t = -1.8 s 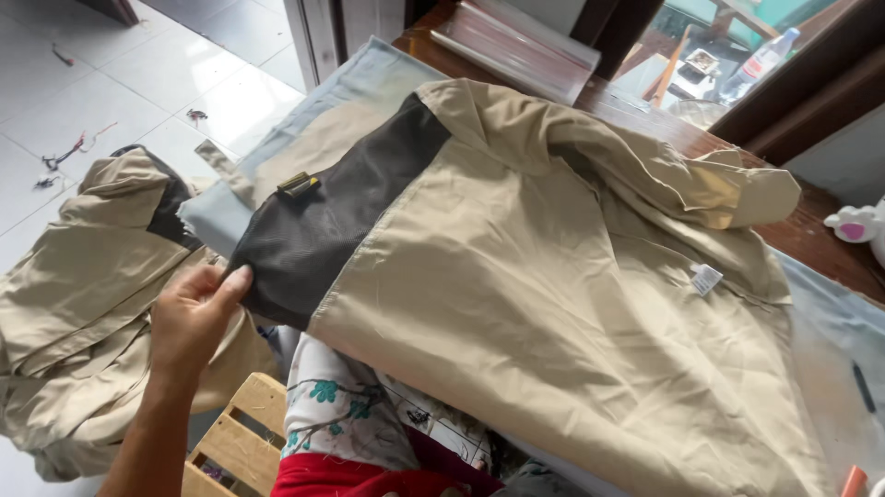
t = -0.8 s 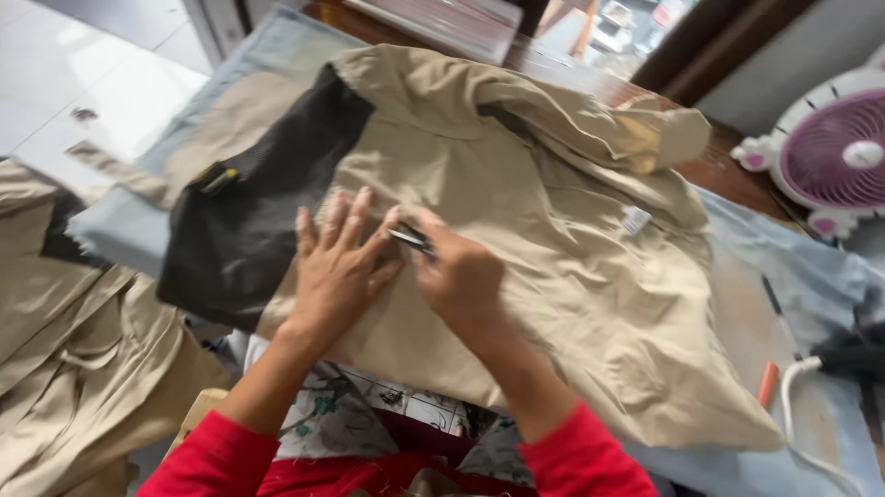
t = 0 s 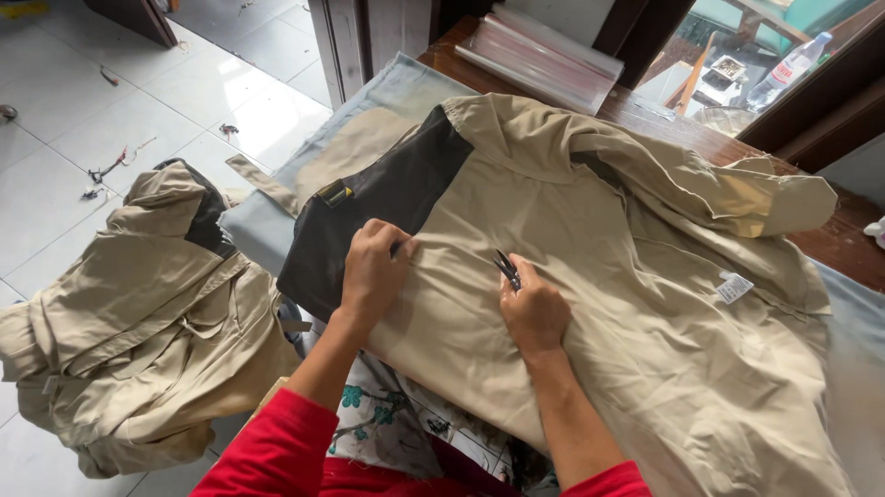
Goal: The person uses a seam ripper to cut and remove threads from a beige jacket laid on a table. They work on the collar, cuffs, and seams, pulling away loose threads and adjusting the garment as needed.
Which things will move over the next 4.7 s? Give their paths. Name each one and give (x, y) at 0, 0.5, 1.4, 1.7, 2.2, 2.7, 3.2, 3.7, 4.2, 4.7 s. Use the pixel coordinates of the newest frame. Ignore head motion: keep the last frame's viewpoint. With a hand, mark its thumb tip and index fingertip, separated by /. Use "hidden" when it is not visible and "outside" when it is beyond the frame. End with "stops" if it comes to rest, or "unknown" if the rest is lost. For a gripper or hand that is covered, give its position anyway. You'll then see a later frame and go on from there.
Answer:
black thread snips: (507, 269) (509, 268) (508, 268) (499, 260) (464, 273) (433, 283) (448, 277) (466, 295) (472, 297) (544, 223)
left hand: (414, 243)/(407, 238) (405, 281)/(406, 292) (413, 276)/(410, 273) (405, 274)/(408, 273) (403, 274)/(402, 277) (405, 276)/(405, 278) (401, 306)/(407, 314) (386, 396)/(388, 393) (366, 348)/(369, 331) (466, 213)/(465, 192)
right hand: (508, 279)/(512, 259) (509, 273)/(511, 256) (507, 272)/(509, 256) (487, 253)/(485, 248) (445, 261)/(438, 271) (428, 292)/(441, 285) (438, 277)/(447, 280) (435, 302)/(445, 296) (456, 298)/(451, 325) (531, 211)/(506, 225)

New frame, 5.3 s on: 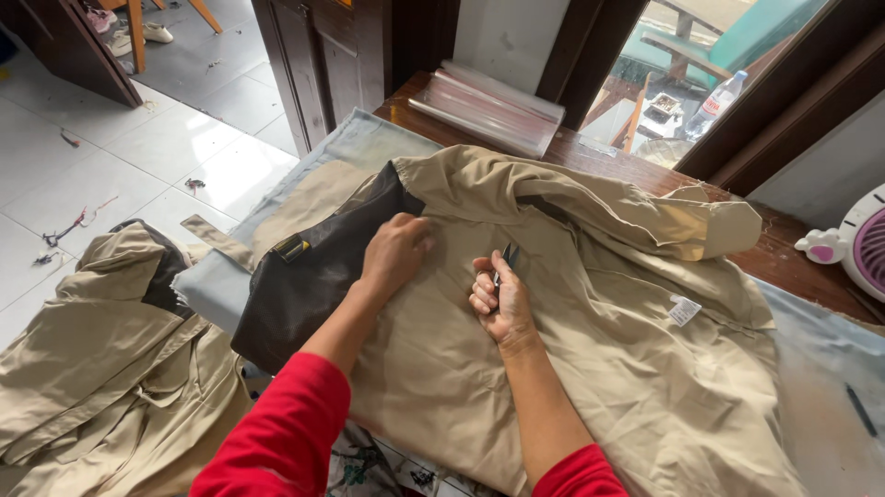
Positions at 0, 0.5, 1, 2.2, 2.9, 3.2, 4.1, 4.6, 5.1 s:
black thread snips: (505, 262) (481, 239) (458, 241) (442, 245) (475, 229) (463, 232) (441, 241) (454, 235) (479, 225)
left hand: (428, 241)/(428, 228) (429, 230)/(431, 224) (421, 225)/(420, 223) (417, 230)/(418, 228) (425, 228)/(429, 225) (425, 228)/(428, 224) (425, 221)/(425, 224) (426, 226)/(427, 226) (427, 481)/(407, 485)
right hand: (495, 251)/(473, 261) (479, 228)/(459, 249) (451, 244)/(455, 235) (442, 248)/(442, 237) (473, 233)/(476, 223) (460, 233)/(463, 222) (442, 246)/(439, 232) (453, 241)/(453, 230) (471, 229)/(479, 209)

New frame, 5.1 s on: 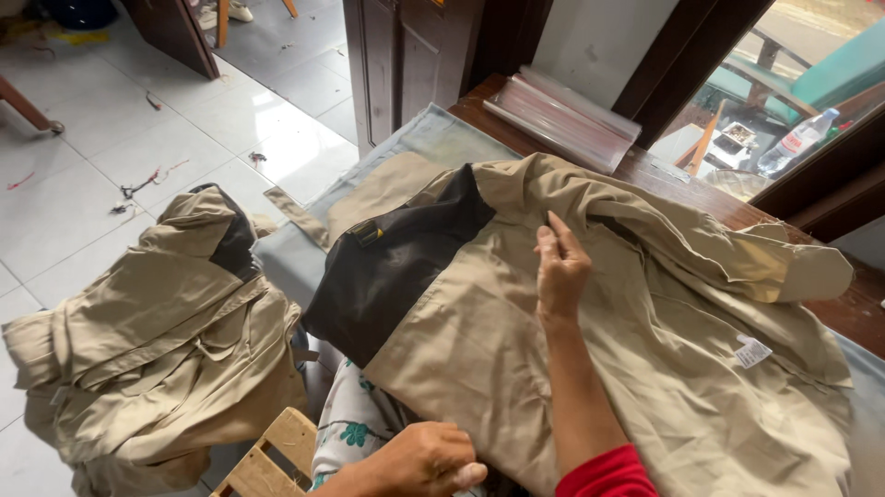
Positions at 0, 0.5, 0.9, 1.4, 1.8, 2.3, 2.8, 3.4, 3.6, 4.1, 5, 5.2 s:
beige jacket with black mesh panel: (581, 324) (581, 324) (582, 328) (600, 320) (637, 252) (550, 349) (543, 349) (526, 342) stops
black thread snips: (550, 229) (812, 413) (884, 478) outside outside outside outside outside outside (713, 457) (628, 389) (626, 388)
left hand: (483, 468)/(459, 469) (435, 259)/(431, 245) (410, 233)/(392, 234) (410, 167)/(412, 172) (335, 83)/(342, 83) (399, 219)/(375, 200) (351, 271)/(341, 277) (453, 291)/(461, 272) (467, 335)/(459, 265) (519, 358)/(529, 342) (560, 367)/(561, 366) (547, 351)/(551, 360)
right hand: (543, 232)/(552, 213) (776, 395)/(774, 386) (836, 468)/(847, 489) outside outside outside outside outside outside (699, 449)/(711, 442) (620, 382)/(615, 380) (619, 383)/(613, 380)

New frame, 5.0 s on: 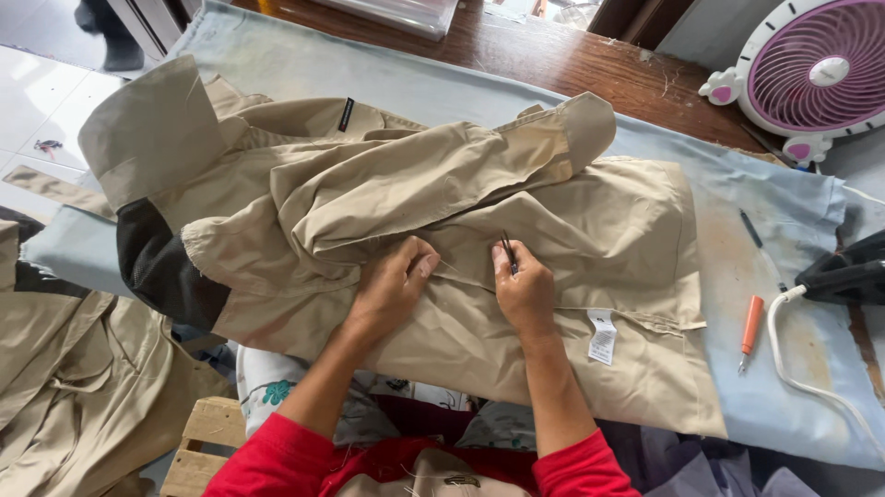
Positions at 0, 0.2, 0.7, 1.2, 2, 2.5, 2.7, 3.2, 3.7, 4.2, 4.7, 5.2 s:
black thread snips: (509, 253) (506, 253) (478, 265) (499, 279) hidden hidden hidden (439, 213) (538, 247) (427, 201) (476, 249) (466, 263)
left hand: (434, 258)/(437, 256) (420, 246)/(428, 254) (419, 249)/(426, 255) (426, 255)/(431, 258) (422, 250)/(425, 263) (425, 252)/(428, 265) (424, 252)/(427, 265) (421, 252)/(428, 254) (401, 239)/(411, 246) (406, 243)/(415, 251) (413, 247)/(421, 251) (355, 251)/(373, 236)
right hand: (500, 249)/(497, 249) (498, 251)/(494, 250) (467, 269)/(465, 266) (465, 290)/(464, 283) unknown

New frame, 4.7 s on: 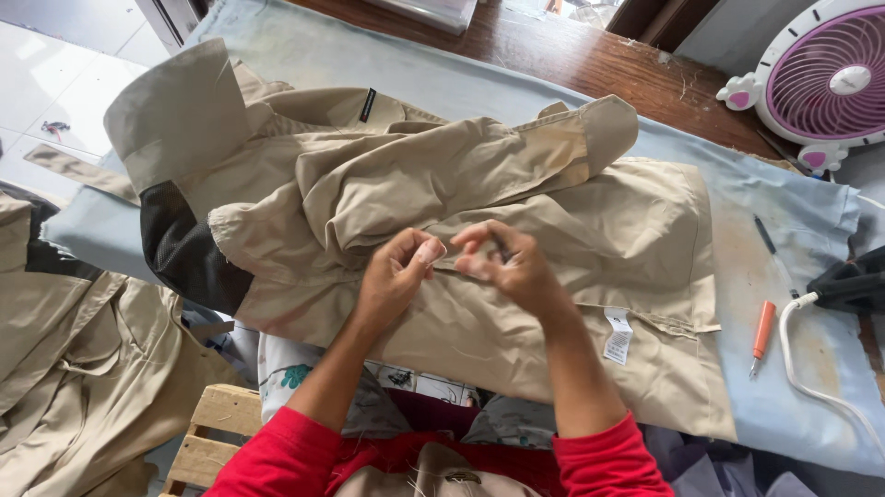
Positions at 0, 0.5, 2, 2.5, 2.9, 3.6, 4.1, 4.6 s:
black thread snips: (499, 246) (488, 260) (602, 303) (595, 314) (531, 348) (533, 290) (537, 293) (485, 353)
left hand: (435, 241)/(442, 246) (379, 243)/(397, 228) (287, 194)/(321, 150) (447, 185)/(462, 162) (425, 177)/(430, 151) (502, 313)/(493, 262) (490, 359)/(493, 293) (420, 290)/(448, 290)
right hand: (456, 264)/(454, 251) (454, 271)/(456, 279) (574, 310)/(573, 293) (555, 312)/(552, 313) (490, 343)/(489, 341) (493, 295)/(490, 295) (506, 295)/(500, 300) (445, 349)/(452, 341)

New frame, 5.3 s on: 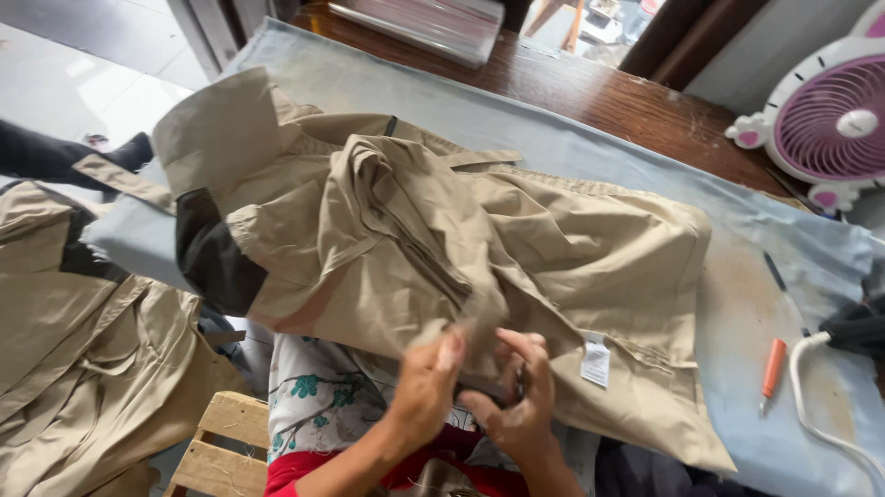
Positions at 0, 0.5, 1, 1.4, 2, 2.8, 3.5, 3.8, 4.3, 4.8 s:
black thread snips: (520, 376) (763, 344) (610, 299) (463, 240) (462, 245) (456, 244) (411, 210) (413, 217) (422, 221) (377, 184)
left hand: (458, 338)/(486, 349) (286, 241)/(292, 221) (252, 230)/(254, 213) (256, 222)/(254, 214) (241, 227)/(251, 236) (260, 250)/(272, 253) (237, 290)/(250, 289) (285, 194)/(293, 180) (338, 153)/(341, 154) (303, 127)/(311, 131)
right hand: (472, 377)/(501, 335) (732, 313)/(748, 317) (588, 258)/(586, 252) (448, 238)/(446, 231) (448, 240)/(446, 232) (444, 238)/(443, 232) (377, 219)/(377, 205) (384, 212)/(374, 217) (393, 214)/(381, 216) (366, 192)/(362, 169)

